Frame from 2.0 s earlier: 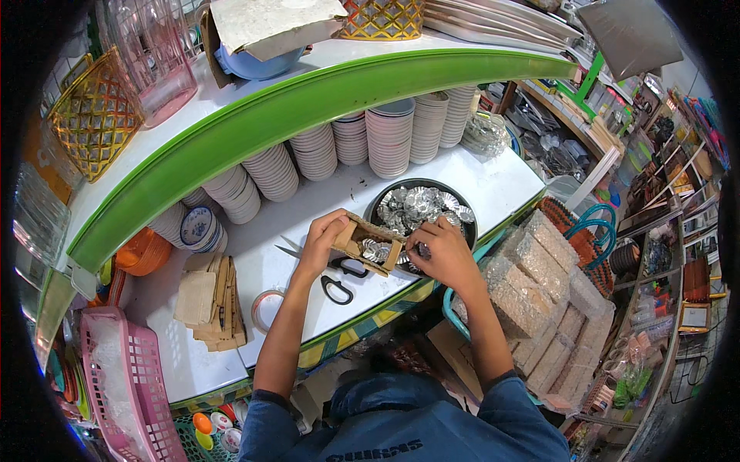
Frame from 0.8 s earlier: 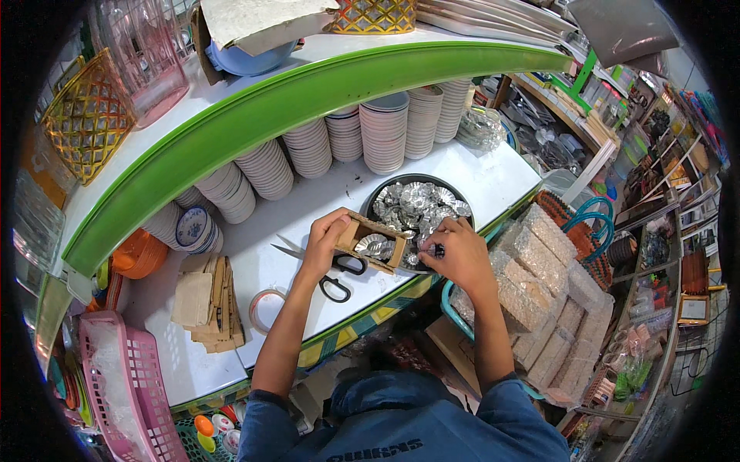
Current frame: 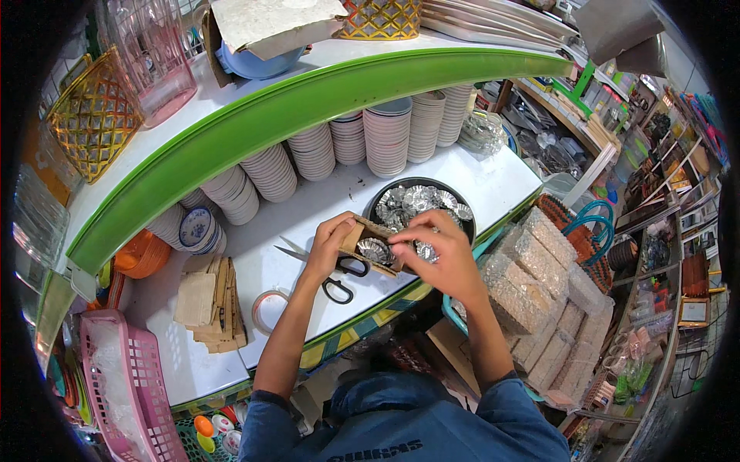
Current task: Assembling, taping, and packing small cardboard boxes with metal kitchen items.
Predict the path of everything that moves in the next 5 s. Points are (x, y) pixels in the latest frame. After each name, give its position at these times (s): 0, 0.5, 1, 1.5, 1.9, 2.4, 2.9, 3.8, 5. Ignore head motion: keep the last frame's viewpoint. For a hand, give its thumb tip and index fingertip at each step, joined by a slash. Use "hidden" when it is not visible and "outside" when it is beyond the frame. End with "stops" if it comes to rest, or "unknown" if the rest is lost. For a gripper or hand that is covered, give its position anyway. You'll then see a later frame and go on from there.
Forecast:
small cardboard box: (372, 245) (376, 245) (376, 244) (374, 244) (379, 244) (377, 244) (376, 246) (302, 267) (289, 303)
fluted metal tart mold: hidden (429, 256) (449, 245) (375, 247) (373, 247) (372, 248) hidden hidden hidden
fluted metal tart mold: hidden hidden hidden hidden (431, 257) (455, 233) (377, 250) hidden hidden
left hand: (352, 221)/(353, 232) (350, 220)/(347, 233) (351, 219)/(351, 233) (352, 219)/(355, 232) (350, 218)/(352, 232) (351, 219)/(359, 227) (353, 222)/(363, 229) (307, 270)/(288, 225) (287, 282)/(283, 264)
right hand: (402, 249)/(402, 236) (424, 265)/(428, 255) (431, 244)/(432, 240) (410, 239)/(405, 226) (426, 262)/(430, 254) (443, 238)/(444, 234) (402, 254)/(399, 222) (320, 268)/(309, 235) (306, 303)/(285, 266)

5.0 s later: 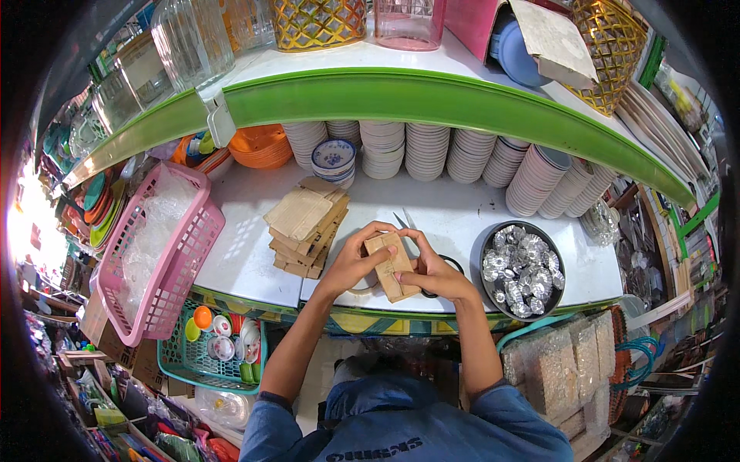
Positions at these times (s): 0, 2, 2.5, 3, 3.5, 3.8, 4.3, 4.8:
small cardboard box: (392, 267) (373, 285) stops
roll of clear tape: (363, 284) (393, 238) (381, 249) (381, 244) (390, 244) (386, 254) (384, 243) (386, 240)
left hand: (392, 250)/(395, 233) (383, 260)/(379, 243) (379, 260)/(382, 251) (405, 256)/(381, 213) (406, 238)/(411, 222) (389, 221)/(404, 225) (398, 240)/(399, 221) (404, 255)/(402, 225)
right hand: (395, 277)/(395, 235) (418, 245)/(408, 265) (398, 264)/(393, 273) (401, 271)/(390, 275) (400, 274)/(387, 274) (395, 270)/(381, 271) stops

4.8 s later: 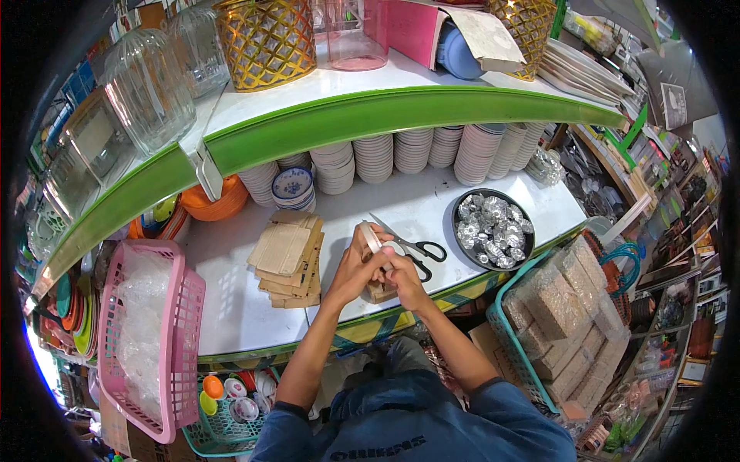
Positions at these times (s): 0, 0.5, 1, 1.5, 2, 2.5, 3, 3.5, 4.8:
roll of clear tape: (373, 245) (375, 245) (377, 247) (383, 252) (379, 254) (380, 252) (377, 248) (378, 247) (388, 257)
right hand: (388, 267)/(374, 273) (391, 267)/(377, 272) (392, 271)/(380, 277) (397, 275)/(392, 278) (394, 276)/(388, 279) (395, 276)/(390, 279) (396, 274)/(388, 277) (396, 273)/(397, 277) (401, 275)/(391, 284)

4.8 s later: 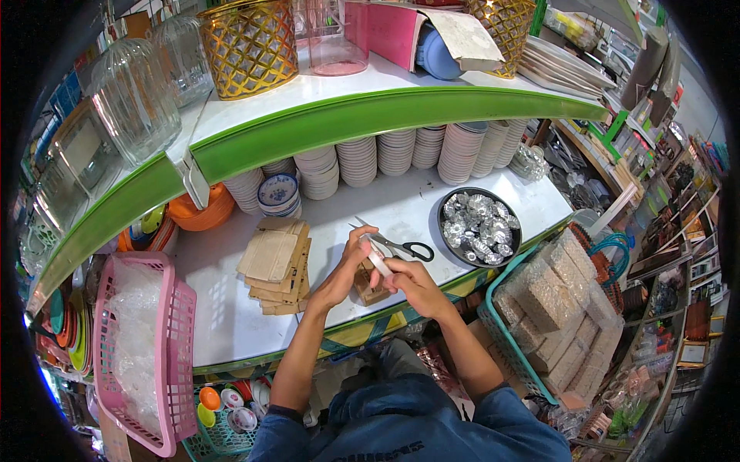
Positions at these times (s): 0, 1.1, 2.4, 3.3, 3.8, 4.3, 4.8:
roll of clear tape: (377, 259) (378, 257) (382, 266) (381, 257) (364, 249) (358, 252) (361, 247)
left hand: (370, 247)/(372, 233) (368, 252)/(375, 241) (366, 246)/(375, 242) (358, 243)/(379, 252) (338, 229)/(365, 235) (347, 238)/(358, 236) (355, 233)/(362, 236)
right hand: (390, 276)/(381, 285) (394, 276)/(395, 284) (379, 279)/(372, 240) (395, 263)/(392, 278) (374, 261)/(367, 268) (372, 268)/(364, 273) (377, 270)/(368, 276)

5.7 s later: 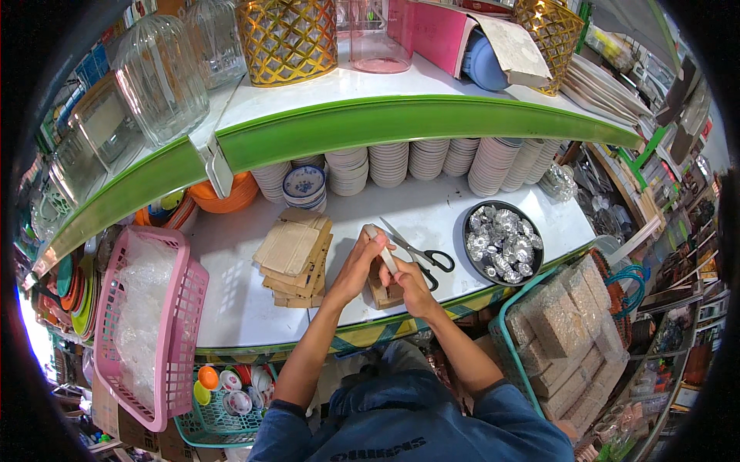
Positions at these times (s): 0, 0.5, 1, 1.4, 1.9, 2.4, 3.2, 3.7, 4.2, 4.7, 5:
roll of clear tape: (382, 249) (381, 250) (386, 246) (384, 244) (386, 244) (385, 248) (376, 262) (375, 278) (368, 270) (360, 268) (359, 267)
left hand: (378, 234)/(385, 241) (375, 235)/(385, 242) (378, 230)/(385, 245) (375, 227)/(383, 242) (374, 226)/(386, 241) (336, 218)/(388, 236) (341, 219)/(367, 252) (336, 256)/(350, 278) (382, 284)/(350, 262) (377, 287)/(341, 256) (380, 288)/(344, 251)
right hand: (396, 275)/(382, 279) (396, 277)/(382, 282) (397, 277)/(385, 262) (409, 267)/(405, 259) (410, 267)/(413, 260) (413, 251)/(415, 246) (404, 270)/(399, 272) (398, 267)/(393, 268) stops

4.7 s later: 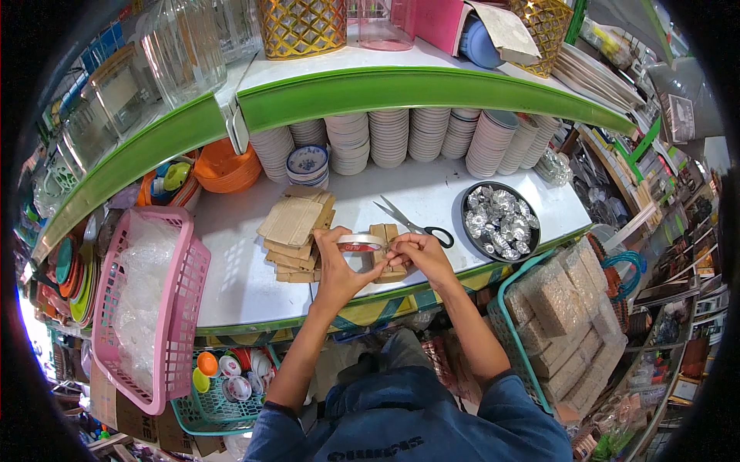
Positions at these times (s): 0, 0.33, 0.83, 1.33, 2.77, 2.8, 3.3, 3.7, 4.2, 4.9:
right hand: (396, 244)/(390, 247) (395, 245)/(389, 249) (392, 245)/(387, 248) (390, 244)/(390, 248) (391, 247)/(386, 215) (391, 250)/(383, 222) (399, 249)/(392, 226) (398, 246)/(384, 205) (401, 248)/(386, 204) (427, 252)/(432, 226)

